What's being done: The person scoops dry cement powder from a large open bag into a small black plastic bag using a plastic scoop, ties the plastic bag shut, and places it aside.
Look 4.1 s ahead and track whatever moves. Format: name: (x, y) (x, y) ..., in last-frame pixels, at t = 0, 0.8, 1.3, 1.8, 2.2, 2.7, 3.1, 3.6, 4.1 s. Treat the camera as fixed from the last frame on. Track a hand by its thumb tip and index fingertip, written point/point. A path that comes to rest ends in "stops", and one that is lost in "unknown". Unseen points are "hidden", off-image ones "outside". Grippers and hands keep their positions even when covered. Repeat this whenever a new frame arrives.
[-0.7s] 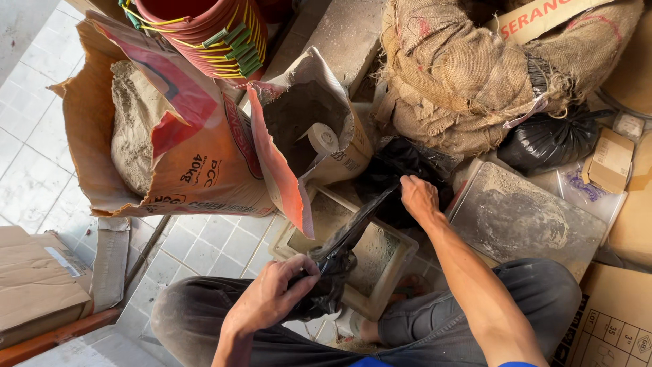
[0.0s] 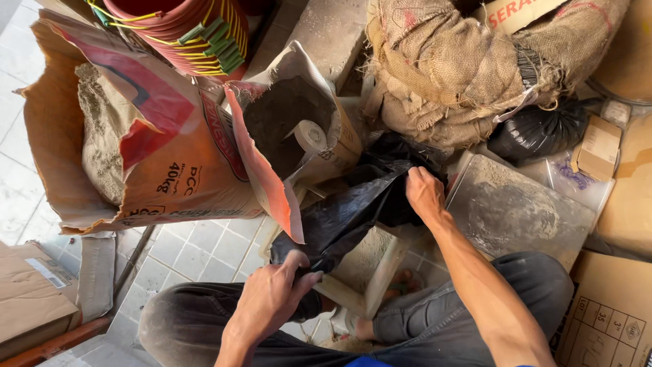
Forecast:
small black plastic bag: (331, 222) (297, 241) (329, 256) (356, 273) (352, 261) (342, 258) (333, 261) (338, 267) (332, 239)
left hand: (318, 283)/(301, 274) (351, 224)/(349, 223) (316, 188)/(312, 205) (375, 293)/(312, 242) (317, 276)/(321, 263) (323, 293)/(299, 277) (322, 276)/(325, 276) (300, 269)/(308, 268) (290, 222)/(287, 215)
right hand: (415, 180)/(413, 186) (398, 189)/(389, 189) (323, 283)/(337, 236) (356, 237)/(363, 241) (362, 223)/(367, 221) (370, 286)/(377, 276) (335, 260)/(342, 244) (354, 296)/(352, 272) (292, 151)/(302, 147)

